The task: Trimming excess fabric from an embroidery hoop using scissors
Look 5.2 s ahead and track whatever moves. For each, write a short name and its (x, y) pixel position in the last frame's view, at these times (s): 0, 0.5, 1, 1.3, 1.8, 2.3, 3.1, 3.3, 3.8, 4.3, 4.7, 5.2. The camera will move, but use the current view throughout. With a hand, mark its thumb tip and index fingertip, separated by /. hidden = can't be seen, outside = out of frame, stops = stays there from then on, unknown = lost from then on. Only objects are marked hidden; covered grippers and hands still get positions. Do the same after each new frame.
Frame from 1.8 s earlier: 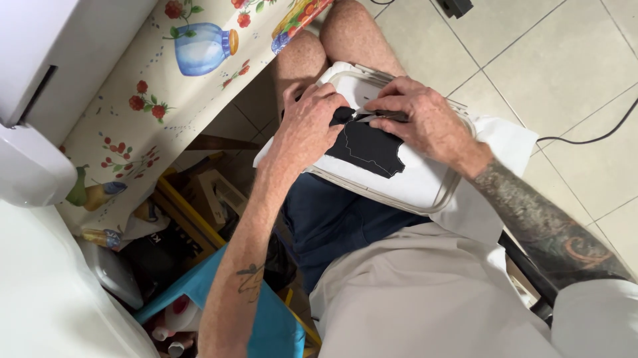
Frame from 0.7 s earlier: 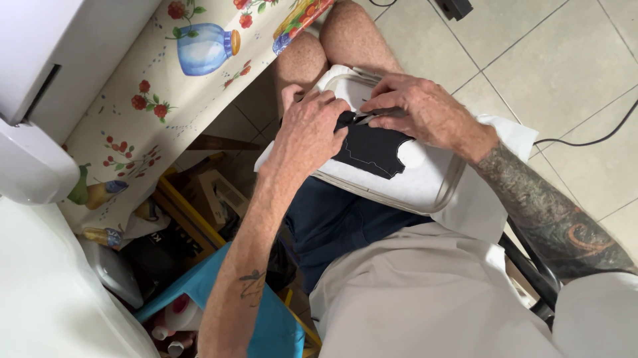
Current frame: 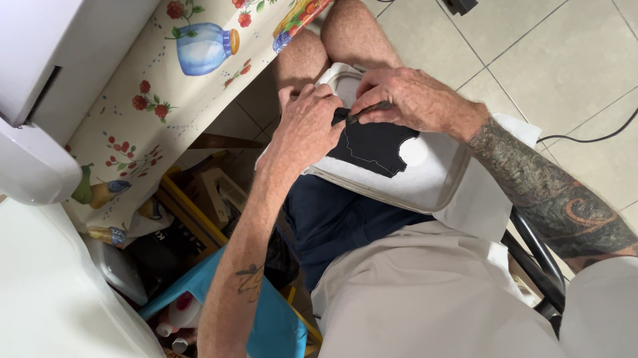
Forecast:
small metal scissors: (370, 110) (428, 102) (460, 133) (470, 136) (381, 94) (378, 94) (378, 92) (377, 93) (388, 86) (384, 95) (374, 97) (372, 97)
excess black fabric: (339, 115) (309, 125) (351, 82) (327, 61) stops
left hand: (345, 123)/(339, 109) (337, 150)/(331, 129) (347, 100)/(349, 76) (352, 122)/(352, 97) (350, 114)/(351, 94) (347, 112)/(351, 92) (349, 116)/(349, 99) (349, 115)/(349, 98) (349, 120)/(348, 101) (346, 121)/(346, 108) stops
right hand: (361, 125)/(353, 115) (418, 123)/(405, 106) (441, 140)/(435, 125) (443, 152)/(438, 129) (376, 111)/(368, 95) (371, 109)/(365, 97) (374, 110)/(363, 98) (373, 108)/(363, 97) (382, 102)/(369, 93) (379, 110)/(367, 93) (375, 113)/(359, 105) (373, 110)/(360, 105)

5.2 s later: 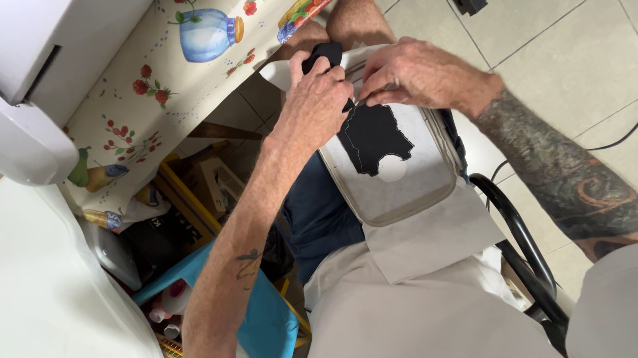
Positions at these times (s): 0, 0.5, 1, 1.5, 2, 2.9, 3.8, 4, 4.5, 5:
small metal scissors: (374, 93) (370, 93) (370, 97) (367, 101) (373, 108) (371, 102) (362, 101) (363, 100) (364, 114) (362, 118)
excess black fabric: (326, 55) (325, 56) (324, 57) (324, 56) (323, 58) (320, 65) (316, 65) stops
left hand: (346, 112)/(343, 102) (346, 118)/(341, 104) (344, 116)/(344, 102) (345, 117)/(344, 104) (344, 113)/(342, 104) (343, 125)/(333, 118) (342, 122)/(339, 111) stops
right hand: (374, 107)/(361, 101) (366, 110)/(351, 105) (369, 111)/(353, 107) (365, 115)/(353, 109) (363, 120)/(356, 104) (376, 118)/(358, 105) (356, 117)/(350, 115) (361, 115)/(348, 110) (356, 126)/(349, 113) (354, 127)/(347, 115)

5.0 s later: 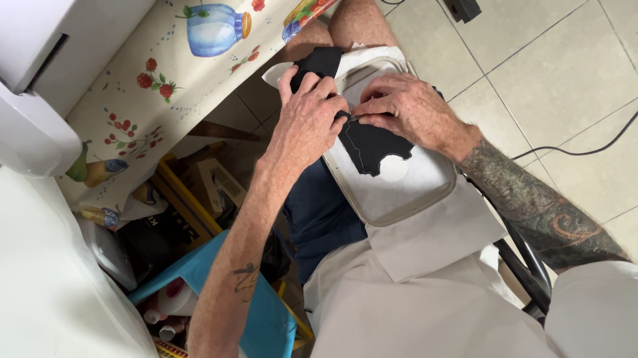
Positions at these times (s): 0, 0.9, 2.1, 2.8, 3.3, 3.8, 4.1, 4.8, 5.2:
embroidery hoop with white backing and black patch: (378, 142) (377, 142) (358, 133) (351, 132) (350, 132) stops
small metal scissors: (368, 116) (370, 115) (373, 84) (354, 85) (351, 87) (356, 91) (355, 91) (358, 101) (352, 107)
excess black fabric: (320, 63) (317, 63) (341, 35) (328, 37) (326, 37) (325, 38) (323, 38) stops
left hand: (345, 119)/(341, 112) (340, 117)/(336, 112) (342, 87)/(338, 93) (329, 86)/(330, 92) (329, 96)/(328, 95) (326, 95)/(326, 98) (325, 101)/(326, 98) stops
right hand: (360, 124)/(353, 112) (366, 125)/(357, 110) (376, 98)/(365, 88) (353, 100)/(344, 93) (350, 100)/(341, 93) (353, 103)/(340, 93) (351, 103)/(339, 93) (350, 114)/(348, 97) (339, 116)/(341, 97)

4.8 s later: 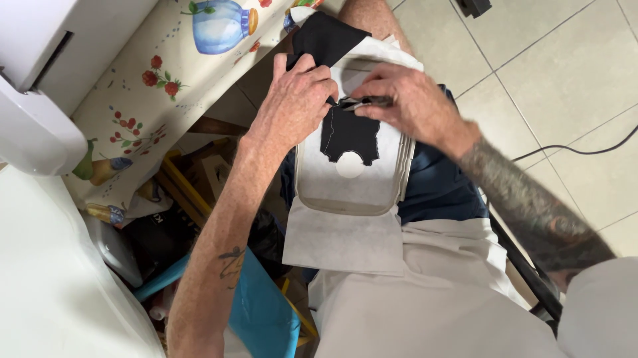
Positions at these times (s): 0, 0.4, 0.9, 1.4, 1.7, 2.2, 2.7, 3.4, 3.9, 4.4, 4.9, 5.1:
embroidery hoop with white backing and black patch: (352, 131) (350, 132) (351, 133) (350, 131) (362, 133) (362, 135) (363, 131) (395, 164) (359, 135) (367, 133) (363, 133) (361, 133)
small metal scissors: (364, 101) (357, 107) (357, 107) (402, 76) (454, 103) (377, 87) (450, 17) (448, 46) (446, 69) (431, 109) (409, 99) (405, 100)
excess black fabric: (327, 37) (324, 35) (325, 36) (318, 41) (368, 31) (356, 33) (356, 36) outside (386, 39) (388, 29) (384, 33) (384, 33)
left hand: (327, 101)/(329, 101) (327, 100)/(328, 100) (328, 100)/(328, 100) (320, 111)/(321, 103) (334, 86)/(342, 95) (338, 95)/(340, 97) (321, 135)/(304, 115) (338, 125)/(351, 100) (321, 108)/(323, 82) (363, 92)/(374, 89) (358, 87)/(364, 90) (354, 84)/(368, 86)
right hand: (356, 114)/(354, 97) (345, 116)/(346, 97) (342, 115)/(343, 97) (387, 89)/(386, 66) (431, 111)/(436, 93) (379, 99)/(362, 86) (414, 35)/(411, 8) outside (446, 89)/(428, 63) (428, 123)/(418, 100) (401, 111)/(395, 94) (397, 111)/(392, 95)

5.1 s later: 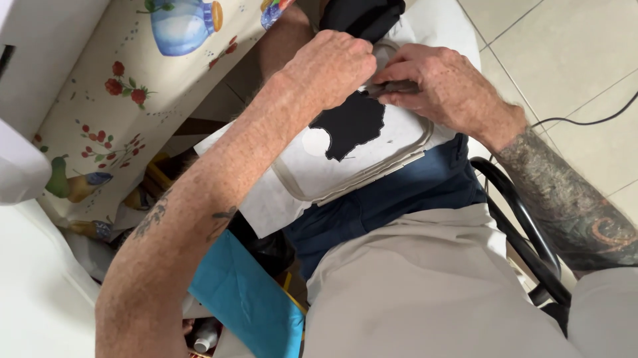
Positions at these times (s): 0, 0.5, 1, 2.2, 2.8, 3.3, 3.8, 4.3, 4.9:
small metal scissors: (390, 88) (379, 81) (374, 79) (376, 76) (379, 76) (370, 80) stops
excess black fabric: (363, 15) (357, 19) (352, 22) (349, 22) (354, 16) stops
left hand: (336, 73)/(351, 75) (344, 80)/(357, 63) (339, 81)/(355, 62) (333, 76)/(344, 63) (331, 77)/(344, 63) (333, 78)/(344, 60) (331, 77)/(342, 61) (337, 82)/(341, 63) (328, 74)/(337, 59)
right hand: (382, 101)/(375, 84) (369, 97)/(364, 80) (362, 93)/(355, 80) (365, 89)/(359, 78) (367, 90)/(362, 76) (354, 92)/(351, 81) (360, 95)/(354, 80) (351, 96)/(349, 85) (359, 96)/(355, 81)

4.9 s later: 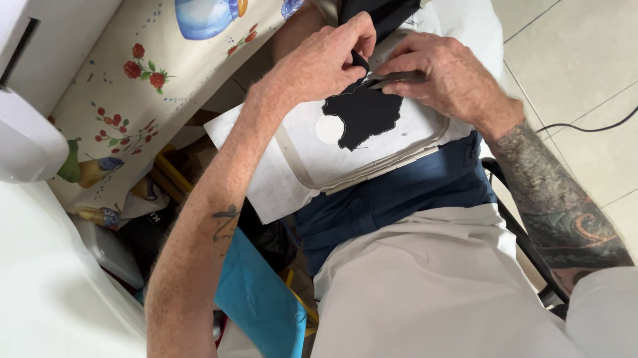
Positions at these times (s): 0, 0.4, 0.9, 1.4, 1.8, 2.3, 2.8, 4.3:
small metal scissors: (391, 79) (383, 83) (392, 82) (380, 79) (374, 80) (369, 83) (376, 89) (368, 102)
excess black fabric: (379, 12) (377, 14) (377, 15) (365, 22) (361, 24) stops
left hand: (352, 70)/(362, 56) (356, 73)/(362, 58) (352, 70)/(361, 73) (346, 85)/(350, 83) (348, 86)/(351, 83) (345, 85)/(349, 83) (342, 84)/(347, 83) (342, 80)/(345, 77)
right hand: (382, 94)/(379, 78) (369, 94)/(366, 81) (381, 97)/(377, 80) (376, 91)/(360, 78) (371, 90)/(358, 82) (368, 87)/(364, 77) (368, 98)/(364, 85) (358, 102)/(358, 88)

